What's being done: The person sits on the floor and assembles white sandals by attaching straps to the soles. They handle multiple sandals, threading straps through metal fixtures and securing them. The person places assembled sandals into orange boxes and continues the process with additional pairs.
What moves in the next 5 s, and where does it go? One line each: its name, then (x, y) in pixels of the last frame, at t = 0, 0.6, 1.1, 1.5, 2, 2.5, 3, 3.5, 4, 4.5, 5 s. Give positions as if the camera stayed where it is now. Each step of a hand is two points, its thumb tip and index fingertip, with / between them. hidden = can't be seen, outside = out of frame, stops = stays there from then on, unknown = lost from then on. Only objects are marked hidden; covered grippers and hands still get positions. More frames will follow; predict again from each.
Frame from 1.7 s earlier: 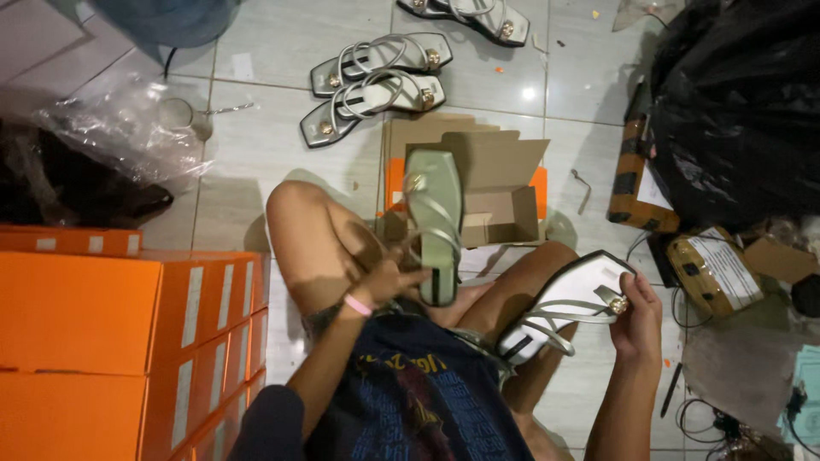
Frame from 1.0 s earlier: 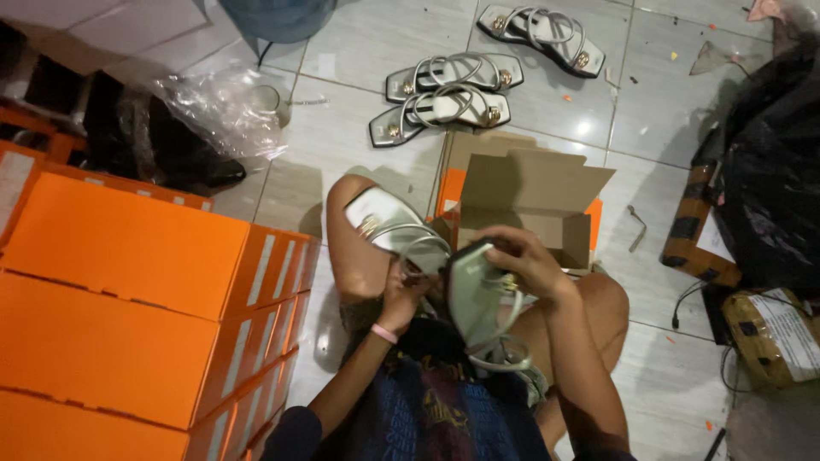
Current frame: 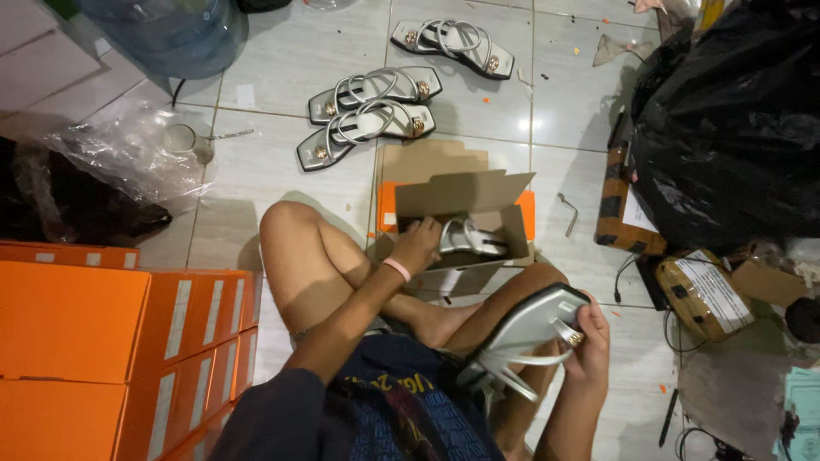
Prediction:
white strappy sandal: (525, 339) (500, 268) (458, 235) (461, 234) (430, 249) outside stops
orange shoe box: (461, 220) (461, 220) (457, 222) (455, 217) (423, 237) outside outside (3, 319) stops
orange shoe box: (388, 202) (388, 202) (388, 202) (388, 202) (388, 202) (388, 202) (388, 202) (443, 223) (470, 213) (440, 226) (449, 227)
left hand: (434, 259)/(435, 234) (429, 234)/(430, 236) (413, 263)/(394, 244) (408, 259)/(397, 252) (342, 273)/(343, 263) outside outside (375, 269)/(400, 249) (427, 264)/(445, 256) (378, 222)/(367, 195) (401, 233)/(401, 226)
right hand: (584, 308)/(576, 293) (570, 264)/(573, 252) (520, 235)/(523, 228) (514, 226)/(525, 216) (499, 270)/(503, 261) (191, 353)/(172, 316) (284, 298)/(275, 279) (498, 304)/(496, 296) (469, 305)/(476, 282) (445, 247)/(460, 247) (482, 226)/(497, 217)

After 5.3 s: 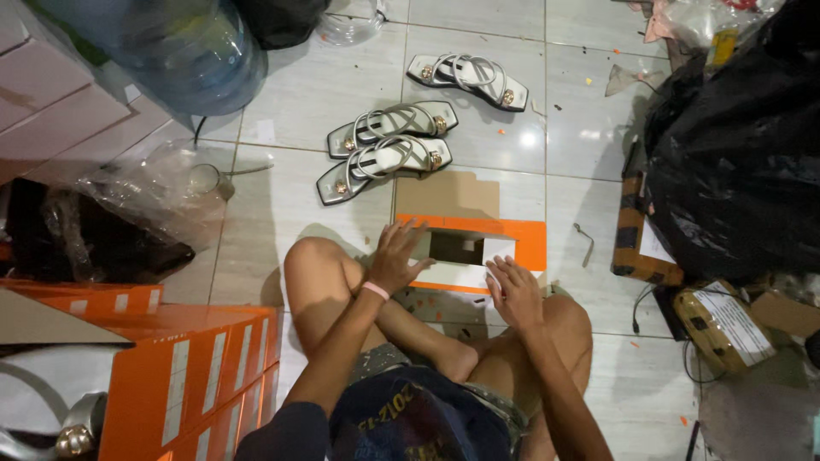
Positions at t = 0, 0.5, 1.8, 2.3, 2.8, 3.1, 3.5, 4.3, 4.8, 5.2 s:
orange shoe box: (464, 254) (468, 259) (512, 218) (507, 209) stops
white strappy sandal: (346, 179) (346, 179) (353, 192) (391, 332) (385, 320) (369, 325) (375, 321) (390, 333) (388, 340) (389, 343)
white strappy sandal: (398, 156) (398, 156) (387, 179) (432, 324) (448, 329) (559, 320) (476, 294) (472, 271) stops
left hand: (429, 262)/(422, 230) (438, 257)/(427, 239) (330, 190)/(316, 188) (359, 340)/(349, 317) (358, 326)/(351, 302) (363, 335)/(361, 330) (363, 325)/(366, 317) (381, 335)/(383, 332) (382, 342)/(384, 342) (390, 348)/(390, 350)
right hand: (493, 281)/(493, 267) (490, 260)/(517, 237) (492, 264)/(507, 253) (487, 307)/(487, 292) (509, 340)/(513, 322) (618, 347)/(619, 334) (500, 328)/(503, 306) (407, 335)/(401, 331) (410, 342)/(411, 349) (394, 354)/(392, 350)

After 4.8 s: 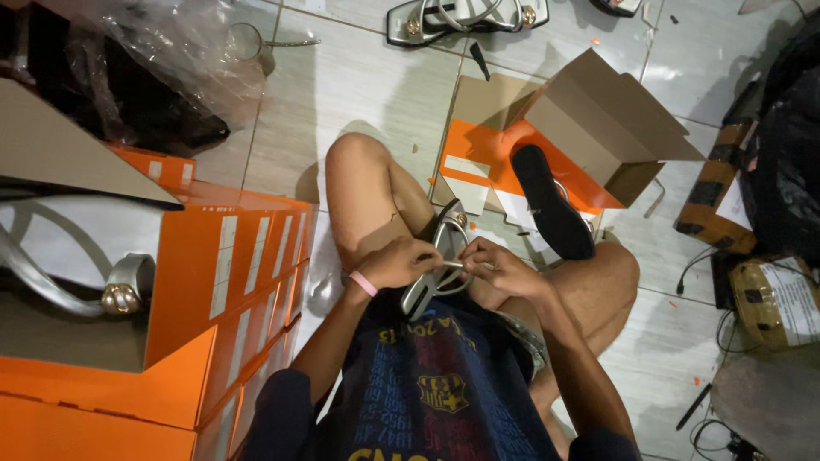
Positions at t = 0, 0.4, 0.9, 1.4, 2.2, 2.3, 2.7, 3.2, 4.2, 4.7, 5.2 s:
white strappy sandal: (436, 260) (438, 264) (439, 265) (431, 251) (423, 262) (424, 260) (426, 258) (435, 233) stops
left hand: (439, 264)/(439, 264) (446, 271)/(444, 273) (428, 280)/(433, 280) (422, 260)/(427, 260) (430, 280)/(430, 272) (438, 272)/(438, 269) (439, 260)/(440, 259) (440, 246)/(438, 246) (441, 252)/(443, 252) (437, 242)/(438, 242) (427, 246)/(428, 245)
right hand: (468, 269)/(466, 275) (450, 278)/(446, 274) (475, 288)/(478, 302) (471, 281)/(461, 273) (452, 280)/(449, 279) (449, 275)/(444, 276) (451, 274)/(446, 275) (456, 261)/(453, 257) (453, 259)/(448, 257) (455, 253)/(451, 248) (462, 252)/(461, 251)

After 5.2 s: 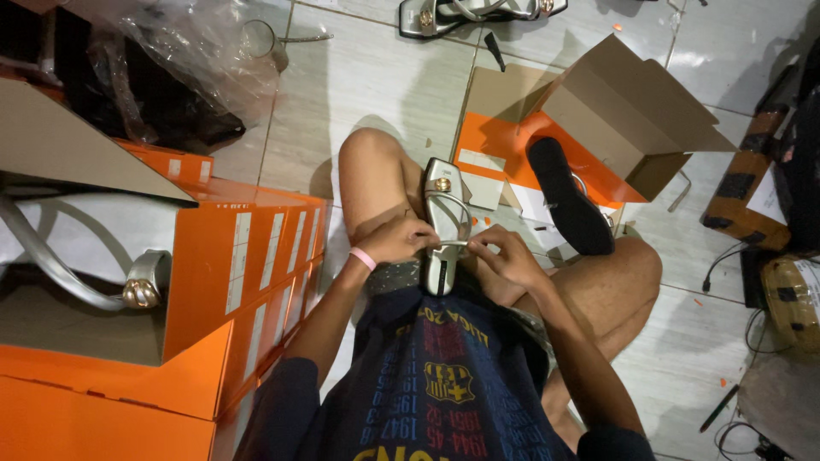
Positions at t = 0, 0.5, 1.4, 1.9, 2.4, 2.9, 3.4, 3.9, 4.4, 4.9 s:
white strappy sandal: (443, 228) (444, 232) (436, 236) (436, 234) (435, 232) (441, 236) (442, 232) (451, 241) (455, 243) (462, 231)
left hand: (436, 240)/(437, 239) (448, 262)/(442, 257) (458, 257)/(450, 257) (428, 253)/(428, 257) (441, 263)/(431, 253) (441, 260)/(435, 259) (448, 265)/(436, 256) (464, 266)/(458, 251) (459, 256)/(451, 241) (454, 251)/(450, 254)
right hand: (471, 246)/(471, 244) (456, 255)/(458, 252) (458, 262)/(452, 256) (453, 268)/(451, 275) (450, 265)/(448, 262) (453, 267)/(455, 267) (452, 271)/(449, 262) (467, 276)/(462, 267) (486, 260)/(491, 256) (491, 263)/(483, 259)

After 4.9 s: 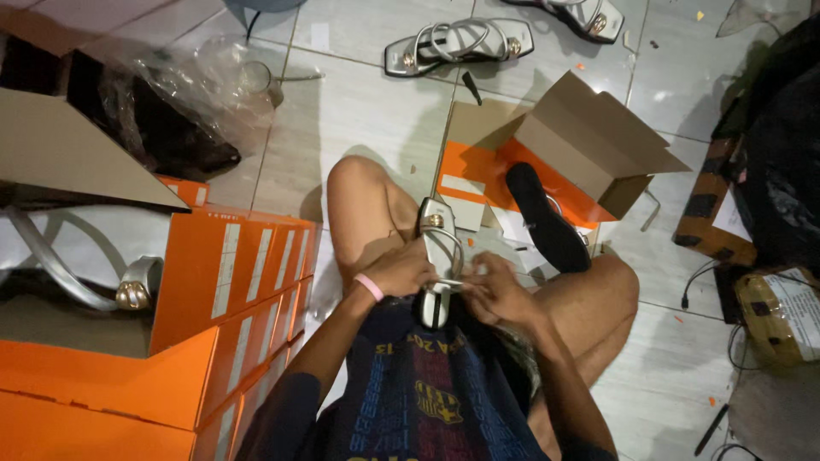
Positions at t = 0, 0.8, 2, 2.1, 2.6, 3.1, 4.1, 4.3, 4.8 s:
white strappy sandal: (438, 262) (438, 263) (438, 261) (437, 262) (435, 266) (441, 270) (411, 271) stops
white strappy sandal: (547, 218) (547, 218) (547, 218) (547, 218) (547, 218) (547, 218) (511, 280) (490, 264) (469, 263)
left hand: (431, 282)/(428, 285) (435, 286)/(433, 294) (450, 284)/(445, 279) (438, 285)/(436, 285) (446, 292)/(440, 290) (422, 299)/(413, 300) (493, 275)/(506, 249) (475, 281)/(484, 258) (460, 272)/(466, 261)
right hand: (467, 293)/(460, 289) (466, 296)/(459, 287) (458, 289)/(450, 285) (461, 287)/(456, 292) (451, 297)/(446, 294) (448, 306)/(445, 307) (582, 276)/(578, 277) (543, 270)/(547, 253) (495, 277)/(491, 268)

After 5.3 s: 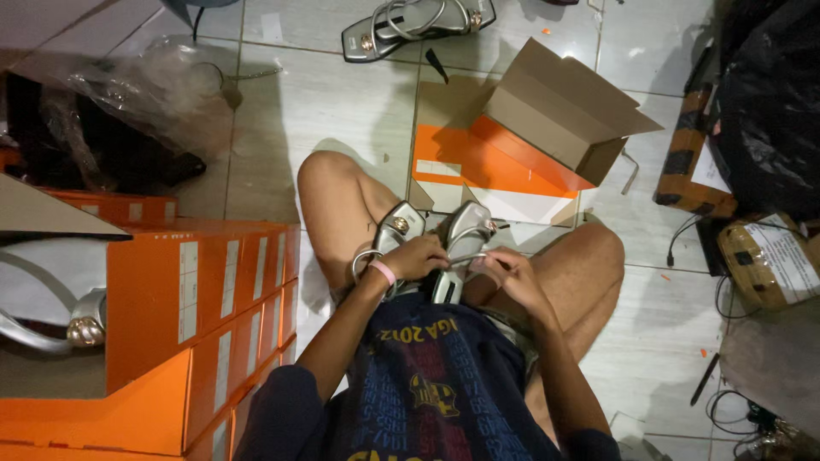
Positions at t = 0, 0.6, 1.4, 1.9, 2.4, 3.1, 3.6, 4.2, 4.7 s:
white strappy sandal: (461, 252) (461, 254) (448, 263) (446, 263) (454, 256) (454, 271) (460, 272) (468, 265) (478, 273)
left hand: (445, 266)/(446, 265) (462, 278)/(464, 270) (440, 273)/(445, 271) (453, 270)/(452, 267) (464, 264)/(457, 257) (428, 264)/(426, 261) (438, 273)/(430, 268) (465, 265)/(464, 260) (469, 270)/(465, 268)
right hand: (486, 258)/(478, 262) (480, 285)/(470, 277) (485, 290)/(489, 295) (471, 282)/(467, 279) (477, 266)/(467, 259) (461, 282)/(459, 285) (459, 285)/(458, 284) (473, 278)/(465, 263) (498, 286)/(496, 280)

